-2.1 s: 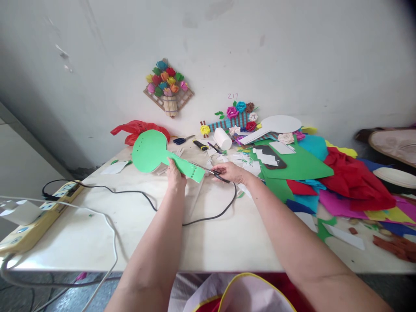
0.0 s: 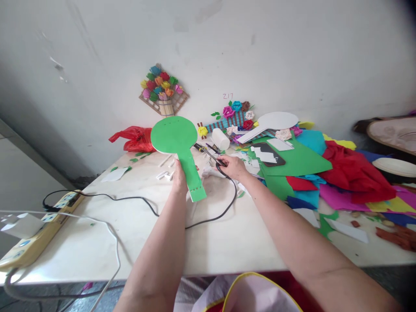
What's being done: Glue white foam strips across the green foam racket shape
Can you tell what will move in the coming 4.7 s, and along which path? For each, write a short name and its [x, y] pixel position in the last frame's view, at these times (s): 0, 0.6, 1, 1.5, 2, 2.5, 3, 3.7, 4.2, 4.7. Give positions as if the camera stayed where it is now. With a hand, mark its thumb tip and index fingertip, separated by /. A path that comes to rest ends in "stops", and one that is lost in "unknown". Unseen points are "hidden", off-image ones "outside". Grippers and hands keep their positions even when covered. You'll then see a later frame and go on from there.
green foam racket shape: [177, 143] [191, 142] [199, 143] [205, 145] [208, 144] [206, 145] [206, 144] [204, 146] stops
black-handled scissors: [216, 159] [238, 161] [235, 158] [244, 163] stops
left hand: [176, 158]/[192, 160] [187, 158]/[200, 162] [191, 159]/[202, 165] [196, 161]/[205, 164] [196, 161]/[208, 166] [196, 161]/[210, 168] [196, 160]/[211, 169] [194, 161]/[209, 167] [196, 161]/[209, 166] [193, 160]/[209, 168]
right hand: [215, 168]/[216, 160] [242, 165]/[243, 163] [238, 159]/[239, 161] [208, 164]/[212, 173] [211, 162]/[214, 169] [211, 166]/[212, 171] [216, 160]/[218, 166] [211, 172]/[210, 176] [212, 170]/[213, 175] [213, 165]/[214, 171]

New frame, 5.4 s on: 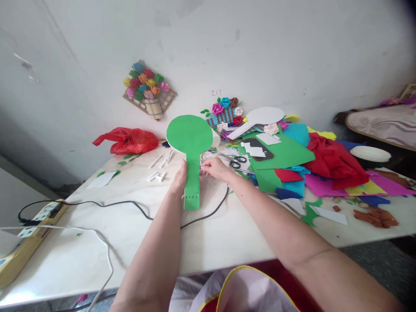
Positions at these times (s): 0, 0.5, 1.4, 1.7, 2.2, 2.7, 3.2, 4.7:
right hand: [202, 168]/[202, 174] [207, 165]/[206, 167] [202, 167]/[200, 167] [203, 163]/[200, 162] [201, 164]/[202, 164] [201, 162]/[202, 163] stops

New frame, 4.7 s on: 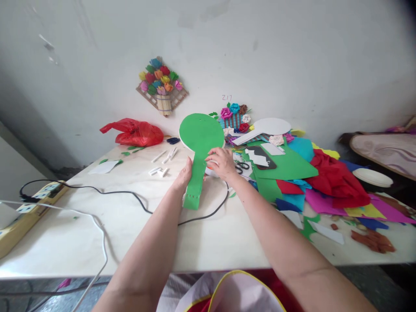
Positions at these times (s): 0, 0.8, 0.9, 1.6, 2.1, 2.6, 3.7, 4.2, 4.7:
left hand: [190, 157]/[205, 164] [193, 156]/[207, 168] [193, 156]/[208, 168] [196, 156]/[210, 170] [190, 156]/[206, 166] [191, 157]/[206, 167] [200, 157]/[206, 156] [193, 155]/[209, 170] [189, 156]/[206, 169]
right hand: [208, 162]/[206, 161] [208, 162]/[207, 165] [208, 163]/[208, 166] [216, 157]/[215, 160] [213, 161]/[212, 162] [206, 164]/[206, 166] [209, 163]/[208, 163] [227, 154]/[226, 153] [212, 159]/[211, 160]

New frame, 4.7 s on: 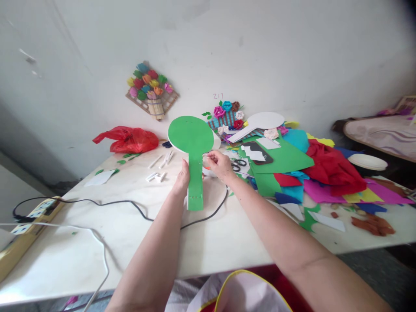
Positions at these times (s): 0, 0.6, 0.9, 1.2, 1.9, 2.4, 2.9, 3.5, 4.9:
green foam racket shape: [192, 145] [192, 145] [195, 144] [196, 144] [198, 144] [201, 147] [196, 148] [198, 147] [194, 148]
right hand: [208, 160]/[206, 161] [203, 164]/[201, 164] [202, 166]/[201, 164] [203, 166]/[202, 166] [203, 162]/[203, 164] [208, 158]/[206, 161] [203, 163]/[203, 164] [201, 164]/[203, 165] [206, 160]/[206, 160]

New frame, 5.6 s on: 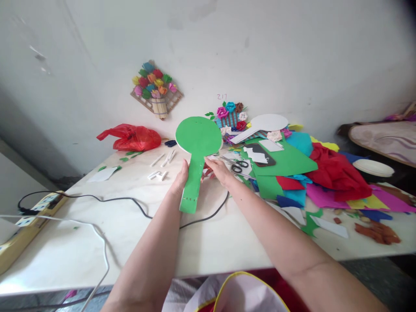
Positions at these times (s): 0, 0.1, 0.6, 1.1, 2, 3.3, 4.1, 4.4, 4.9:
green foam racket shape: [198, 146] [200, 145] [203, 144] [214, 143] [234, 143] [221, 186] [214, 182] [212, 181] [219, 177]
left hand: [185, 159]/[204, 166] [187, 159]/[205, 168] [190, 160]/[207, 166] [203, 175]/[206, 177] [200, 166]/[201, 167] [188, 161]/[191, 169] stops
right hand: [204, 158]/[204, 167] [203, 161]/[205, 168] [203, 160]/[208, 167] [211, 155]/[213, 163] [215, 151]/[214, 155] [196, 162]/[203, 167] [192, 163]/[197, 165] [195, 161]/[198, 164] [196, 161]/[200, 165]

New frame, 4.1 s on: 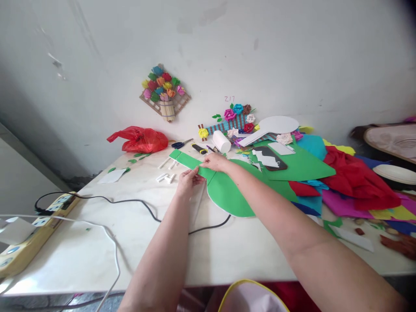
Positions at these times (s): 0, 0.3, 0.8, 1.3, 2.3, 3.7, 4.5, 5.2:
green foam racket shape: [223, 185] [222, 185] [229, 181] [225, 163] [230, 164] [233, 167] [233, 166] [217, 152]
left hand: [200, 168]/[198, 173] [200, 166]/[201, 174] [199, 166]/[200, 173] [182, 166]/[184, 168] [196, 164]/[201, 168] [200, 166]/[205, 170] [199, 166]/[203, 169] [188, 163]/[192, 166]
right hand: [200, 166]/[205, 168] [204, 164]/[206, 167] [205, 164]/[209, 168] [195, 152]/[195, 151] [205, 167]/[205, 169] [207, 169]/[207, 169] [209, 167]/[208, 168] [204, 177]/[204, 174]

